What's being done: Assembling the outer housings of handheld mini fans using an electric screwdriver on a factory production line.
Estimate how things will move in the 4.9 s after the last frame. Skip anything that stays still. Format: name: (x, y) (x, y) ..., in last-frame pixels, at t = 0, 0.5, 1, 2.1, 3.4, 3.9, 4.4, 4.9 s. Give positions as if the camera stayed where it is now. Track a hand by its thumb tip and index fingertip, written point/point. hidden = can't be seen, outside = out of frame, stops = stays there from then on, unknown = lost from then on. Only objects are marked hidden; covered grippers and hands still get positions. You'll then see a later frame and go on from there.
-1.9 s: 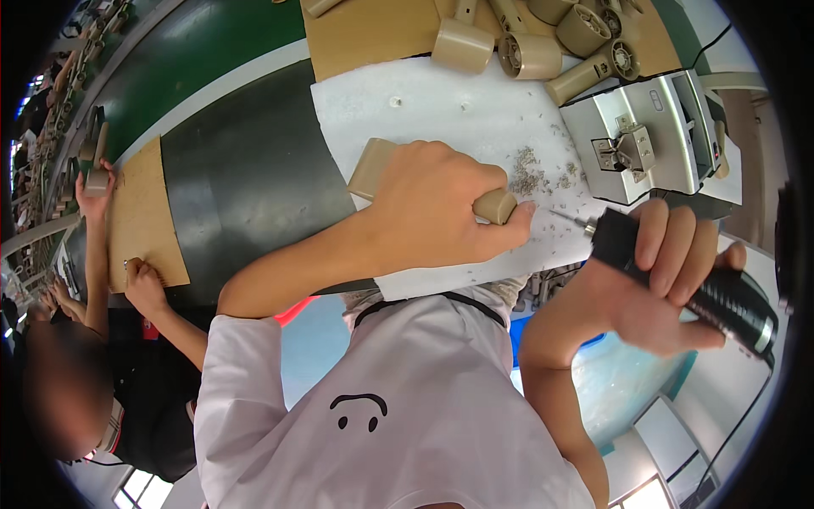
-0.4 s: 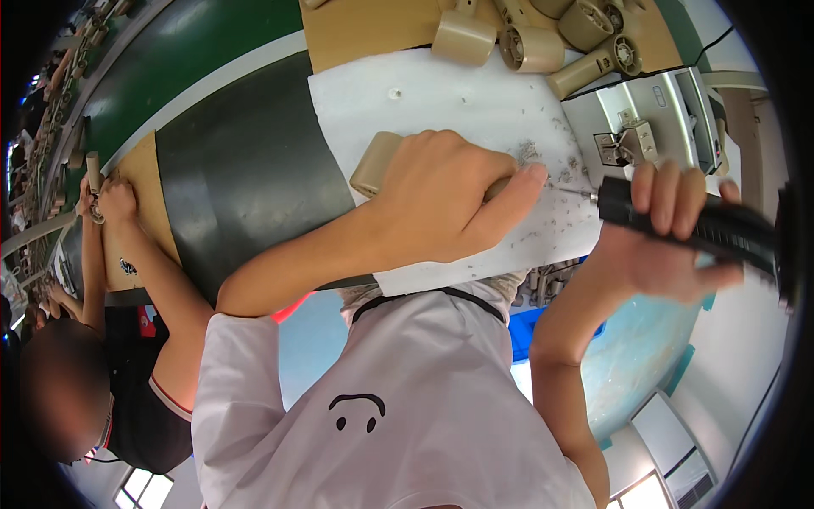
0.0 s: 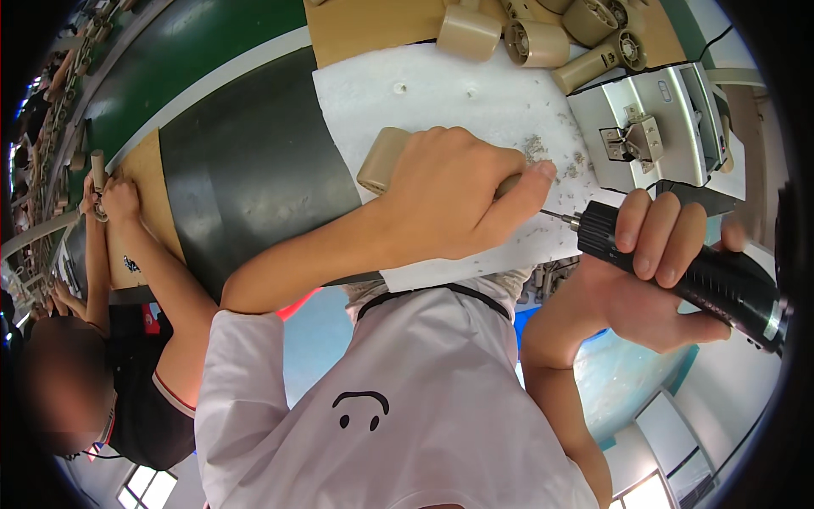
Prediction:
black electric screwdriver: (678, 267) (668, 260) (705, 254) (725, 269) (716, 149) (723, 172) (703, 169) (713, 153)
beige mini fan housing: (430, 172) (426, 169) (263, 71) (89, 164) stops
beige mini fan housing: outside outside outside (436, 174) (437, 180) (434, 177) stops
left hand: (540, 175)/(495, 206) (532, 163)/(491, 199) (346, 9)/(325, 27) (536, 214)/(475, 215) (522, 194)/(485, 216) (519, 170)/(487, 211) stops
right hand: (731, 335)/(738, 240) (719, 339)/(722, 239) (736, 321)/(741, 224) (760, 313)/(765, 253) (764, 196)/(719, 105) (765, 251)/(739, 133) (755, 221)/(717, 129) (763, 202)/(722, 116)

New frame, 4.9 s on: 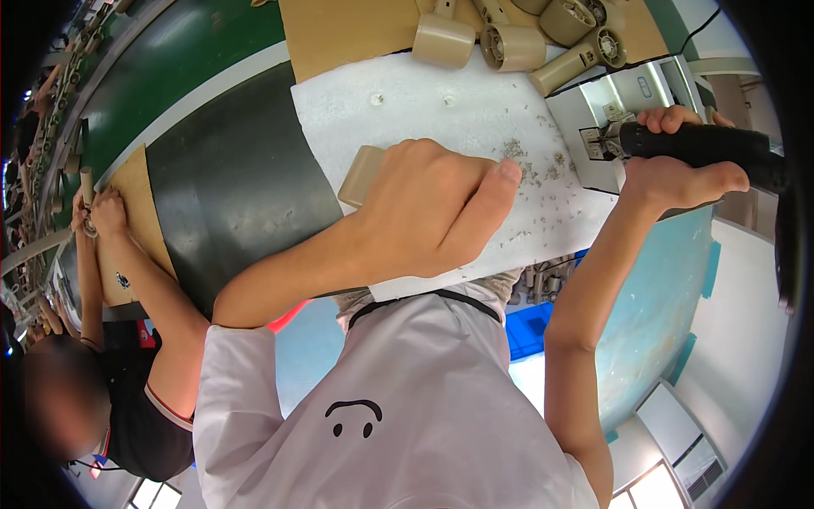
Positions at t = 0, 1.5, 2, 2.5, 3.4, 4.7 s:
black electric screwdriver: (697, 148) (702, 217) (706, 143) (681, 270) (707, 194) (651, 268)
beige mini fan housing: (410, 188) (258, 88) (75, 190) stops
beige mini fan housing: (444, 32) (444, 32) (399, 36) (406, 183) (409, 187) (392, 183)
left hand: (498, 174)/(466, 217) (355, 21)/(339, 31) outside (505, 207)/(448, 211) (510, 216)/(452, 219) (509, 177)/(461, 213)
right hand: (750, 195)/(706, 109) (745, 283)/(737, 173) (752, 197)/(705, 100) (731, 347)/(751, 251) (748, 278)/(733, 153) (706, 329)/(720, 231)

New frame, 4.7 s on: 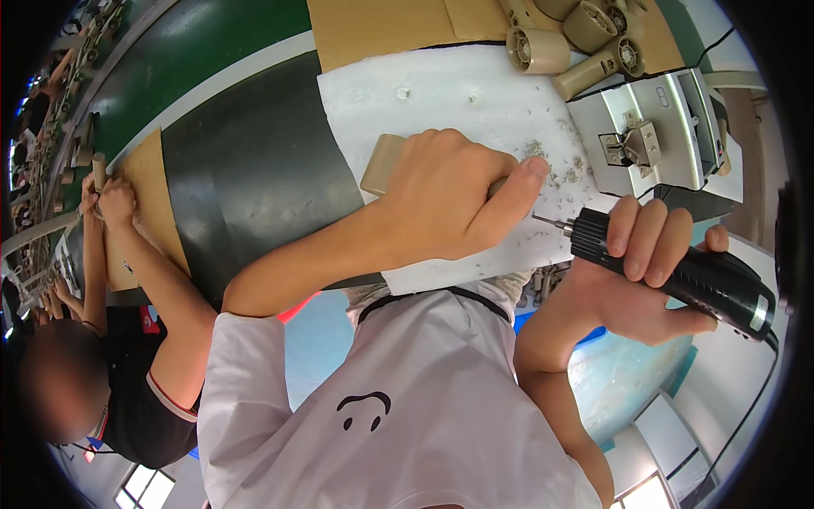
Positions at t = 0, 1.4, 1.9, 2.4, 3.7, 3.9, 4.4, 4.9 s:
black electric screwdriver: (668, 267) (681, 267) (684, 249) (712, 158) (669, 244) (658, 291) (649, 295) hidden
beige mini fan housing: (426, 176) (428, 178) (424, 180) (427, 176) (410, 129) (270, 31) (95, 187) (95, 187)
left hand: (538, 175)/(488, 210) (540, 173)/(489, 210) (540, 178)/(484, 213) (541, 170)/(496, 214) (502, 127)/(457, 140) outside/(310, 8) outside outside
right hand: (718, 327)/(731, 231) (734, 334)/(742, 246) (735, 327)/(739, 221) (757, 214)/(720, 123) (713, 298)/(711, 197) (683, 312)/(683, 249) (646, 287)/(666, 270) (632, 257)/(648, 259)

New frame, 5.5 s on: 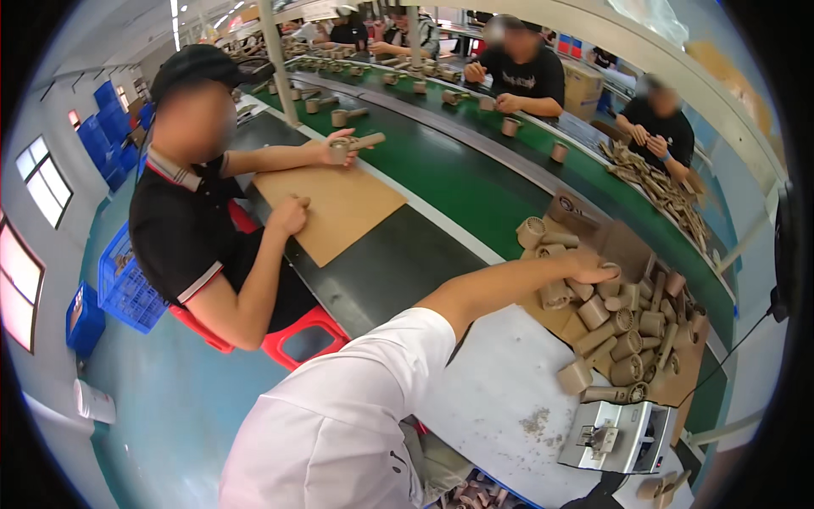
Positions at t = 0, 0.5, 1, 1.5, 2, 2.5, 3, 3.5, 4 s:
black electric screwdriver: hidden hidden outside outside outside outside outside (643, 482) (641, 455)
beige mini fan housing: hidden hidden hidden (545, 226) (545, 226) (545, 226) (537, 238) (499, 354) (513, 368)
beige mini fan housing: (538, 234) (538, 234) (538, 234) (538, 234) (569, 237) (582, 261) stops
left hand: (614, 275)/(602, 267) (596, 299)/(595, 274) (580, 330)/(595, 284) (571, 268)/(574, 255) (577, 267)/(588, 253) (563, 268)/(580, 255) (508, 244)/(531, 250) (487, 400)/(486, 373) (523, 419)/(502, 401)
right hand: outside (580, 505)/(594, 501) outside outside outside outside outside/(652, 505) outside/(684, 465) (646, 426)/(672, 432)

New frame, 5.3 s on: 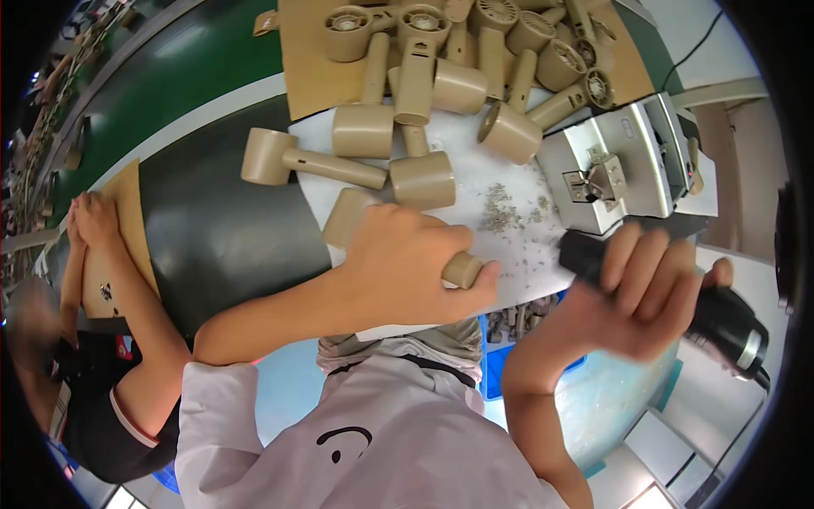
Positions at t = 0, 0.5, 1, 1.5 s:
black electric screwdriver: (661, 295) (692, 189) (638, 308) (625, 302)
left hand: (484, 268)/(439, 270) (490, 261)/(435, 264) (476, 242)/(440, 262) (474, 236)/(434, 252)
right hand: (703, 277)/(729, 267) (675, 143)/(702, 147) (685, 306)/(701, 278) (661, 287)/(691, 259)

